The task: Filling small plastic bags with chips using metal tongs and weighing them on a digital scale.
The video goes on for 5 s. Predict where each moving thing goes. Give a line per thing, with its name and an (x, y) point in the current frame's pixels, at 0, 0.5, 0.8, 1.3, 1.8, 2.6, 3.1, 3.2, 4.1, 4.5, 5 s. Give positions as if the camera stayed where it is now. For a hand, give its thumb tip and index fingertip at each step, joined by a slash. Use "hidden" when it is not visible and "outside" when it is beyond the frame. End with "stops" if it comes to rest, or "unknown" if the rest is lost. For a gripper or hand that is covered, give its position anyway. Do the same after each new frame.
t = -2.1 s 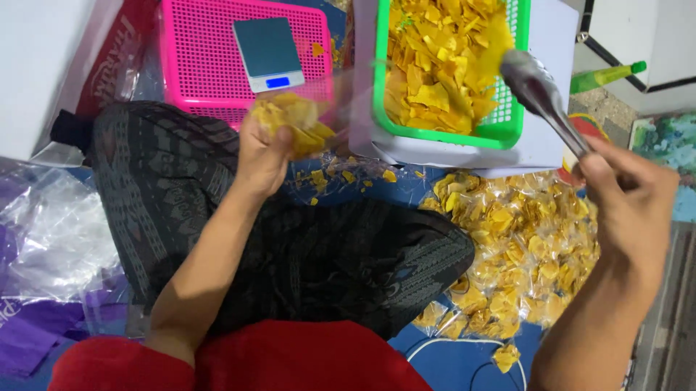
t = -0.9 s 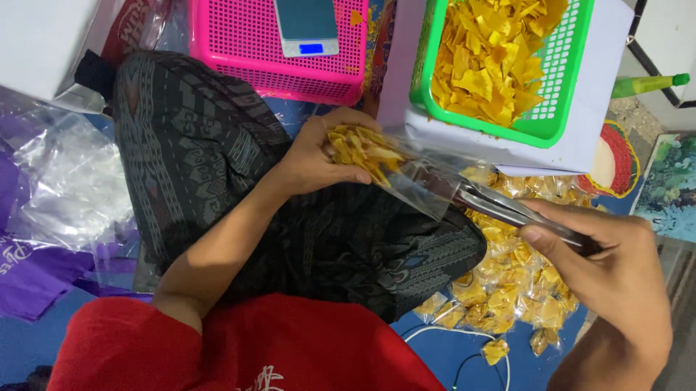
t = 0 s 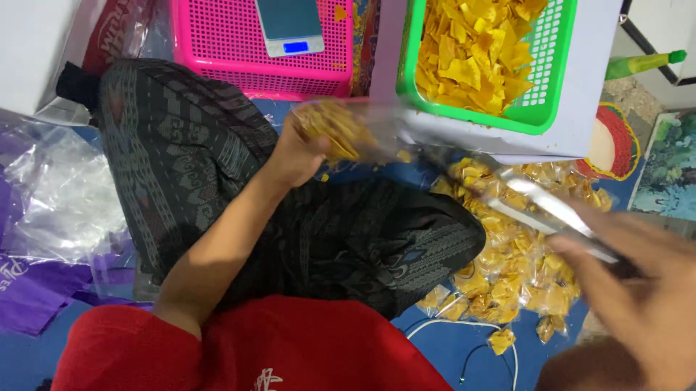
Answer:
metal tongs: (533, 209) (548, 118) (552, 109) (557, 90) (575, 86) (547, 75) (541, 62) (538, 59) (511, 206) (465, 205) (424, 193)
small clear plastic bag of chips: (343, 130) (306, 101) (310, 105) (305, 103) (308, 107) (304, 102) (304, 104) (303, 103) (325, 143) (340, 159) (341, 168)
left hand: (335, 143)/(346, 110) (282, 106)/(297, 84) (286, 106)/(301, 88) (287, 105)/(302, 93) (289, 111)/(302, 88) (286, 103)/(299, 84) (287, 104)/(302, 90) (287, 105)/(303, 88) (303, 157)/(315, 114) (314, 174)/(330, 128) (322, 186)/(339, 143)
right hand: (553, 243)/(554, 196) (556, 144)/(576, 110) (561, 127)/(580, 101) (573, 110)/(585, 98) (610, 103)/(610, 126) (567, 98)/(564, 115) (553, 85)/(558, 70) (549, 79)/(553, 66) (541, 247)/(532, 196) (474, 228)/(484, 194) (450, 219)/(453, 188)

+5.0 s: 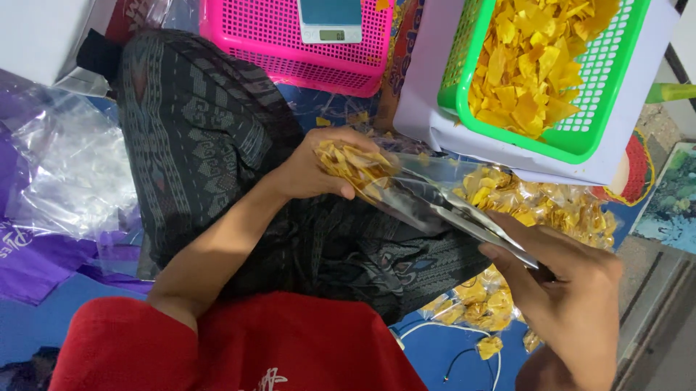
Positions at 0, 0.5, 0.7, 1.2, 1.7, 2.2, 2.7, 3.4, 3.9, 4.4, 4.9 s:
metal tongs: (462, 217) (484, 222) (478, 224) (480, 225) (536, 196) (374, 187) (353, 175) (547, 227) (586, 92) (620, 24) outside
small clear plastic bag of chips: (375, 178) (375, 173) (374, 175) (377, 180) (302, 75) (262, 33) outside outside outside outside outside
left hand: (354, 196)/(376, 151) (352, 191)/(376, 144) (352, 194)/(377, 147) (366, 196)/(392, 157) (268, 60)/(318, 53) (224, 13)/(285, 14) outside outside outside outside outside
right hand: (487, 249)/(494, 217) (512, 261)/(524, 226) (505, 259)/(512, 228) (499, 253)/(505, 225) (552, 252)/(570, 198) (401, 212)/(383, 187) (379, 193)/(365, 177) (594, 248)/(588, 233) (565, 133)/(625, 81) (561, 41)/outside outside

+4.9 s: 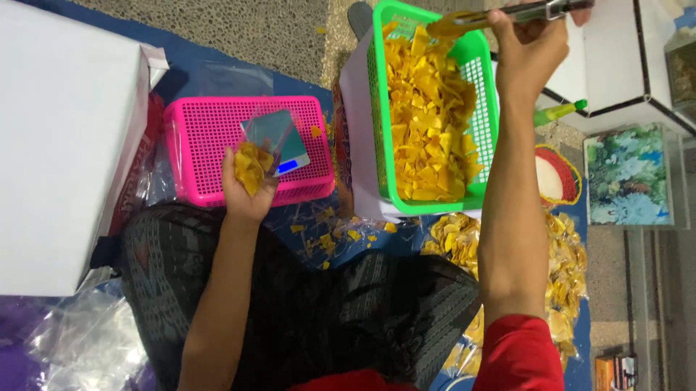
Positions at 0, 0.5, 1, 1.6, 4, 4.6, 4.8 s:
metal tongs: (511, 14) (567, 41) (605, 198) (606, 315) (546, 294) (550, 341) (534, 350)
small clear plastic bag of chips: (258, 159) (265, 154) (377, 209) (461, 301) (380, 286) (424, 324) (417, 323)
left hand: (228, 148)/(253, 137) (234, 162)/(249, 137) (366, 245)/(350, 187) (451, 335)/(454, 270) (361, 324)/(365, 246) (406, 366)/(417, 302) (405, 370)/(412, 312)
right hand: (495, 10)/(517, 18) (575, 36)/(594, 36) (679, 232)/(675, 203) (588, 315)/(620, 294) (616, 330)/(608, 281) (592, 370)/(582, 328) (608, 374)/(533, 333)

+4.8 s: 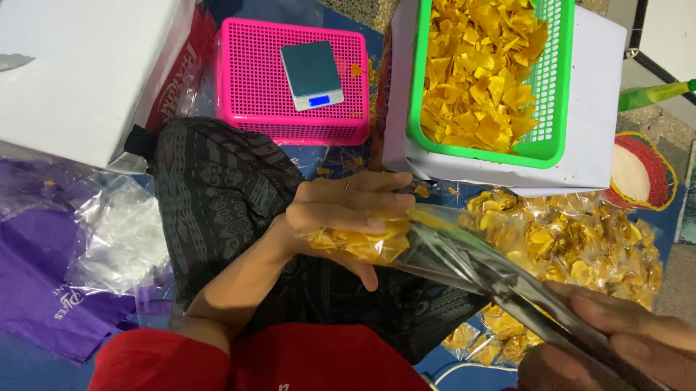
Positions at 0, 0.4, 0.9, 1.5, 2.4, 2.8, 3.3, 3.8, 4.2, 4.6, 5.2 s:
metal tongs: (527, 302) (526, 305) (587, 257) (588, 43) outside (570, 77) (568, 96) (541, 91) (585, 59) (517, 74) (575, 92)
small clear plastic bag of chips: (391, 241) (392, 255) (332, 151) (309, 140) (308, 139) (313, 144) stops
left hand: (372, 291)/(383, 221) (370, 310)/(393, 242) (322, 165)/(335, 136) (293, 155)/(306, 115) (294, 151)/(307, 134) (300, 154)/(306, 134) (306, 153)/(309, 133) (309, 153)/(314, 133) (305, 150)/(309, 127) (305, 145)/(309, 131) (305, 142)/(311, 131)
right hand: (617, 341)/(532, 284) (571, 367)/(591, 309) (632, 274)/(659, 242) (558, 49)/(602, 22) outside (519, 90)/(565, 63) (537, 95)/(578, 85) (503, 91)/(538, 73) (552, 54)/(595, 39) (496, 75)/(521, 64) (568, 84)/(588, 85)

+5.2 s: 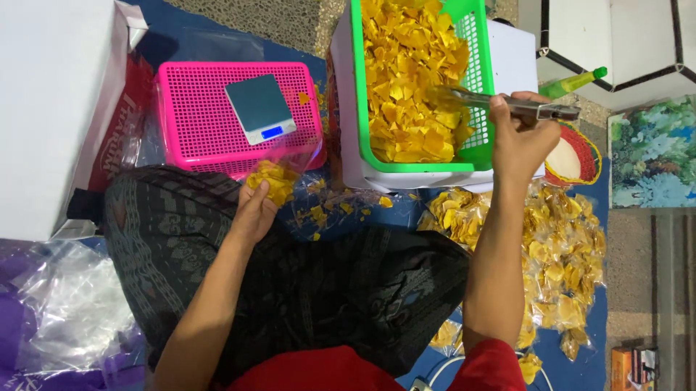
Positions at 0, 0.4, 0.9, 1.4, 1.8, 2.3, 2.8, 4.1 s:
metal tongs: (502, 104) (505, 106) (458, 118) (493, 109) (492, 106) (514, 121) (506, 229) (467, 277)
small clear plastic bag of chips: (277, 176) (277, 175) (277, 175) (277, 174) (278, 177) (270, 182) (301, 207) (347, 256)
left hand: (268, 177)/(272, 165) (268, 176)/(270, 165) (267, 176)/(271, 163) (266, 177)/(269, 163) (268, 178)/(271, 165) (261, 192)/(266, 162) (296, 227)/(286, 187) (336, 281)/(340, 229)
right hand: (496, 98)/(512, 98) (494, 101)/(516, 100) (440, 118)/(463, 106) (471, 105)/(495, 102) (473, 102)/(497, 99) (512, 118)/(526, 117) (527, 241)/(559, 225) (431, 283)/(462, 260)

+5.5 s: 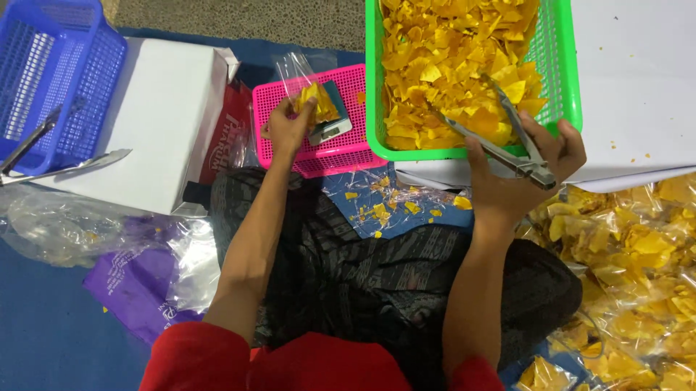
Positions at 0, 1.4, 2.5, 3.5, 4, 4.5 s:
metal tongs: (500, 136) (492, 139) (526, 135) (577, 87) (616, 75) (597, 129)
small clear plastic bag of chips: (312, 98) (312, 99) (314, 98) (316, 190) stops
left hand: (311, 100)/(307, 99) (305, 177)/(296, 166) (314, 103)/(291, 102) (323, 210)/(301, 189) stops
right hand: (475, 136)/(518, 122) (480, 152)/(530, 135) (494, 164)/(546, 116) (540, 107)/(564, 71) (565, 102)/(622, 44) (554, 154)/(583, 101)

